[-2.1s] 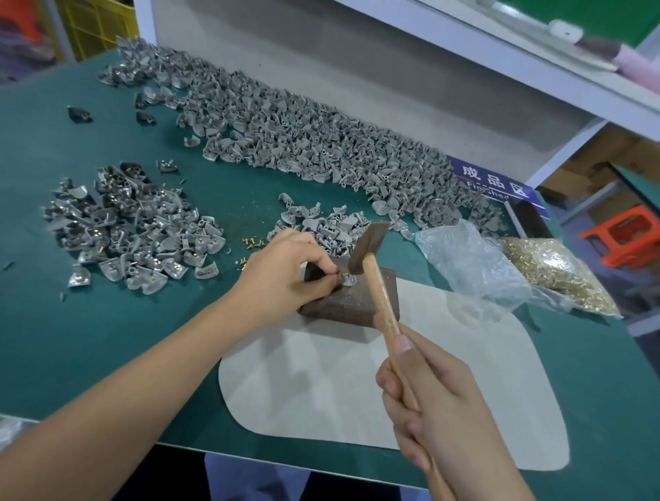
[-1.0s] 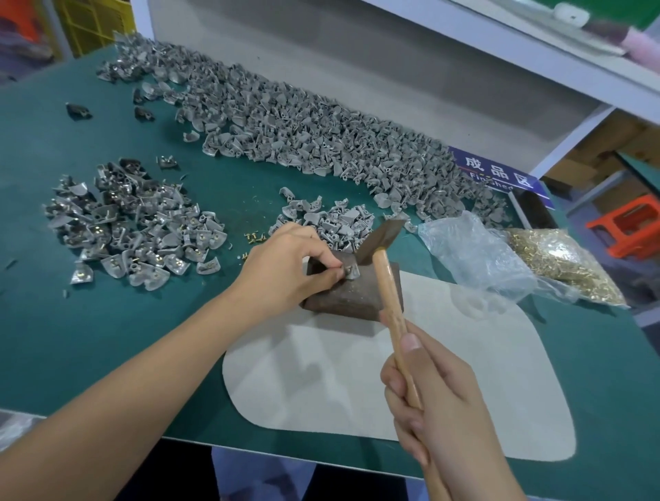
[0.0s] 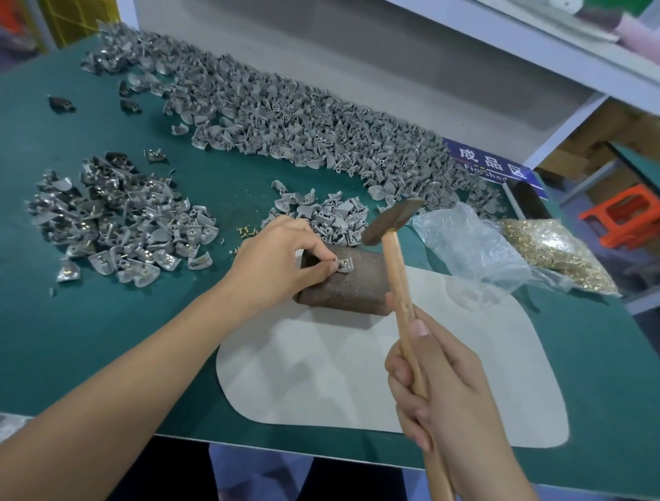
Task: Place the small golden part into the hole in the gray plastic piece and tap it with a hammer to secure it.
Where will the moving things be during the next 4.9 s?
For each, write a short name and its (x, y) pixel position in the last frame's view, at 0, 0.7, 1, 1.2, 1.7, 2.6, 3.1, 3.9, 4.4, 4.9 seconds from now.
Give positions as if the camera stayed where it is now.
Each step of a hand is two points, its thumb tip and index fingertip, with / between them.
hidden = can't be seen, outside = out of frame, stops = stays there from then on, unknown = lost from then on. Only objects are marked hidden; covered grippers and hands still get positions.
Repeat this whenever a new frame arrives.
wooden-handled hammer: (403, 305) (398, 302) (385, 303) (386, 304) (388, 304) (418, 322) (411, 292) stops
gray plastic piece: (344, 265) (346, 267) (345, 267) (345, 267) (346, 268) (331, 248) (204, 233) hidden hidden hidden
left hand: (336, 263)/(333, 265) (336, 264)/(332, 267) (335, 265)/(332, 266) (335, 265)/(332, 267) (336, 266)/(331, 267) (330, 246)/(329, 250) (211, 227)/(205, 230) (234, 241)/(239, 222) (246, 241)/(245, 234) (246, 252)/(253, 241)
right hand: (412, 323)/(375, 299) (406, 318)/(372, 304) (398, 323)/(365, 317) (400, 318)/(369, 299) (403, 316)/(370, 304) (420, 295)/(422, 293) (295, 230)/(284, 221) (299, 228)/(287, 224) stops

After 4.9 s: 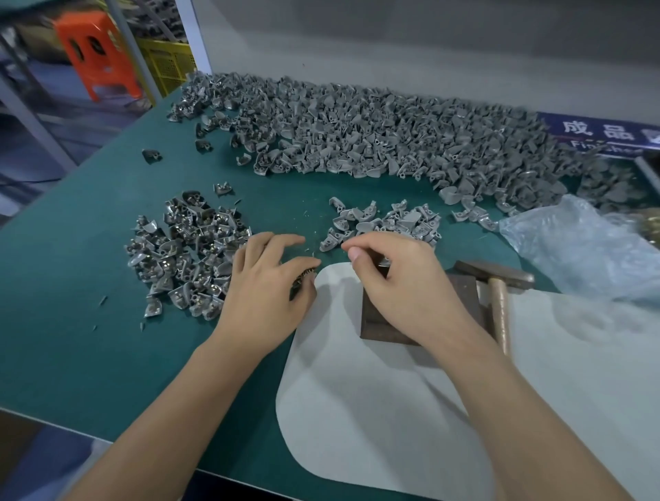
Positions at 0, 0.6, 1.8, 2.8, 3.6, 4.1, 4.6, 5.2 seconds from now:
gray plastic piece: hidden hidden hidden (340, 204) (377, 229) (393, 298) (375, 219) (382, 226)
left hand: (305, 278)/(311, 266) (309, 273)/(309, 274) (329, 207)/(303, 255) (331, 213)/(341, 207) (369, 223)/(369, 224) (391, 304)/(406, 277) (369, 227)/(380, 209) (372, 233)/(379, 213)
right hand: (360, 249)/(346, 250) (360, 249)/(344, 249) (391, 230)/(392, 231) (389, 229)/(386, 230) (390, 224)/(391, 228) (436, 209)/(433, 213) (396, 219)/(394, 220) (399, 220)/(392, 216)

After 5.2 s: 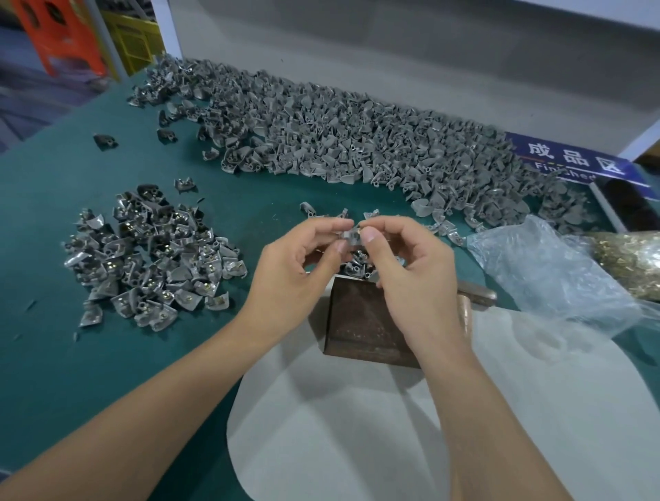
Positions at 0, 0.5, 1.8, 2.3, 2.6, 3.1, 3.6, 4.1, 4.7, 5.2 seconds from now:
wooden-handled hammer: (466, 320) (466, 320) (466, 320) (466, 320) (466, 320) (466, 320) (466, 320) (466, 320) (494, 397) (443, 399)
gray plastic piece: (351, 238) (348, 238) (344, 240) (349, 244) (348, 249) (346, 243) (352, 256) (389, 323) (383, 315) (384, 315)
small golden pin: (358, 226) (352, 233) (349, 237) (355, 241) (353, 245) (351, 240) (357, 251) (390, 322) (386, 312) (385, 312)
left hand: (340, 244)/(348, 223) (344, 244)/(349, 230) (339, 243)/(344, 230) (344, 247)/(349, 234) (341, 252)/(345, 243) (340, 247)/(344, 239) (350, 256)/(352, 245) (385, 319)/(384, 315) (375, 313)/(368, 312) (369, 312)/(367, 312)
right hand: (368, 232)/(362, 227) (362, 236)/(356, 230) (357, 245)/(351, 237) (365, 248)/(359, 242) (363, 254)/(355, 257) (359, 250)/(353, 248) (367, 258)/(360, 255) (427, 381)/(470, 357) (519, 473)/(453, 407) (437, 477)/(413, 432)

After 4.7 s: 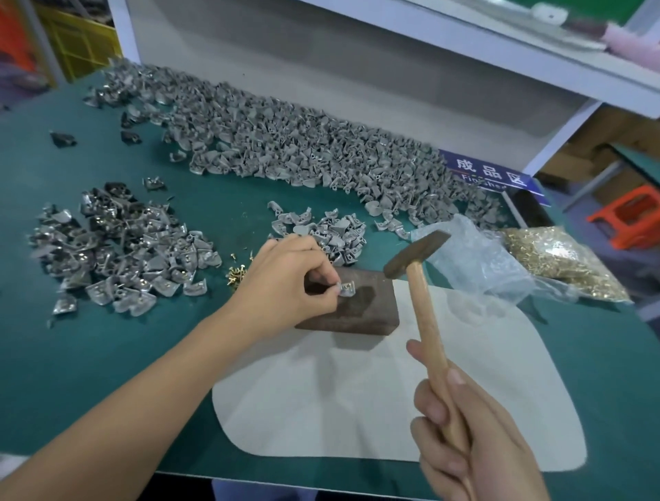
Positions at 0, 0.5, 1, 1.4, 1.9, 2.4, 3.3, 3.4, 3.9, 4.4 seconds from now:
wooden-handled hammer: (429, 331) (394, 334) (412, 327) (407, 325) (408, 328) (408, 330) (403, 326) (392, 338) (406, 323) (405, 328)
right hand: (446, 377)/(402, 348) (392, 389)/(373, 366) (420, 380)/(384, 359) (421, 378)/(383, 359) (423, 395)/(379, 363) (429, 391)/(386, 363) (421, 387)/(380, 357) (417, 390)/(378, 362) (421, 388)/(384, 356) (411, 394)/(378, 361)

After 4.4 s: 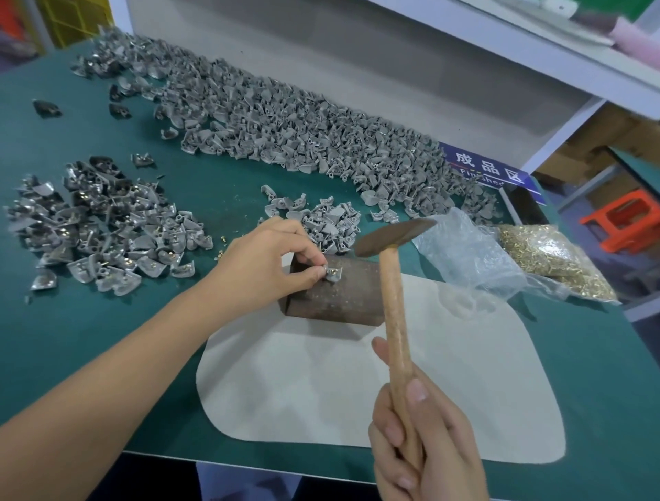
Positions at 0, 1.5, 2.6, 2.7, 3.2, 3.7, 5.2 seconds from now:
wooden-handled hammer: (395, 317) (388, 324) (381, 321) (371, 324) (436, 328) (416, 311) (416, 311)
gray plastic piece: (333, 274) (329, 272) (328, 272) (326, 270) (329, 274) (198, 265) hidden
left hand: (324, 269)/(323, 268) (321, 268)/(322, 267) (320, 268)/(320, 266) (319, 267)/(319, 266) (320, 270)/(319, 270) (189, 276)/(184, 274) (229, 224)/(230, 225)
right hand: (397, 384)/(366, 350) (398, 378)/(364, 349) (387, 381)/(357, 347) (386, 379)/(354, 348) (421, 370)/(418, 334) (348, 296)/(340, 285) (303, 218)/(290, 215)

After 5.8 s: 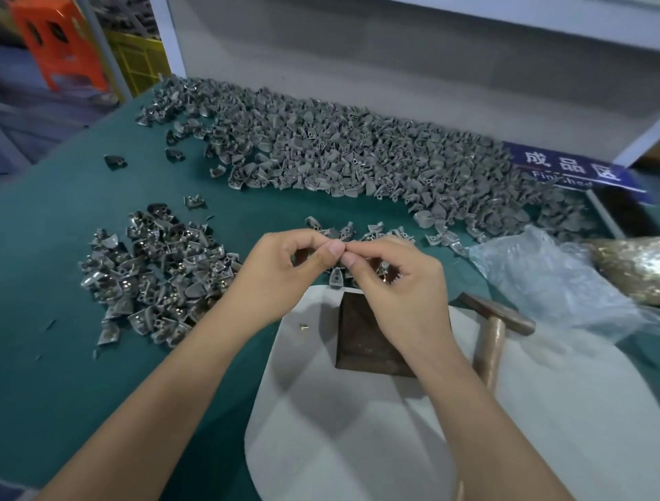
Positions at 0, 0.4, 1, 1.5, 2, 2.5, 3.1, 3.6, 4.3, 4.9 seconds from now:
gray plastic piece: hidden hidden hidden hidden hidden hidden (320, 252) (332, 256) stops

